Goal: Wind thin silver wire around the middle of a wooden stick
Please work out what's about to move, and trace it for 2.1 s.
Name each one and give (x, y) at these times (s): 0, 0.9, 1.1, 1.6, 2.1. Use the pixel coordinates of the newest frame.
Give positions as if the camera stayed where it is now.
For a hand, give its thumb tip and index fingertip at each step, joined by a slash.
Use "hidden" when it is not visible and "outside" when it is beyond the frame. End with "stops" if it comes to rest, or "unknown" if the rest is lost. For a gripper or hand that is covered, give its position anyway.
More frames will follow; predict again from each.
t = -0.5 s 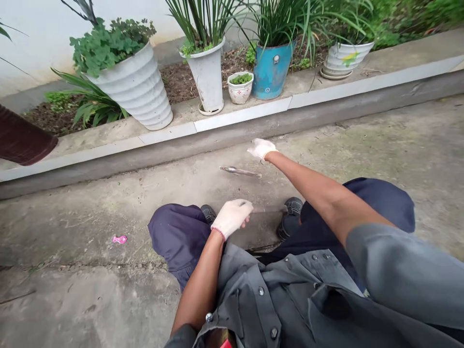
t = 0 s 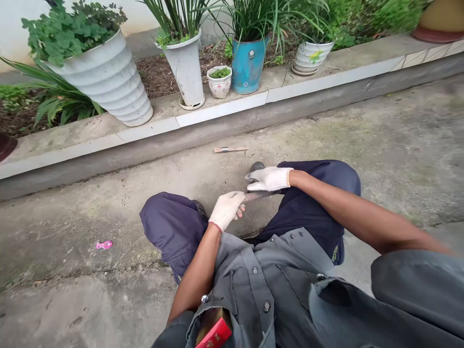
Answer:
bare wooden stick: (253, 196) (241, 205) (239, 194) (243, 179) (240, 167)
left hand: (244, 196)/(246, 197) (210, 178)/(222, 178) (242, 189)/(245, 178) (242, 180)/(245, 181) (235, 155)/(234, 160)
right hand: (250, 192)/(246, 184) (256, 212)/(266, 210) (253, 209)/(262, 207) (259, 190)/(267, 187) (255, 169)/(256, 165)

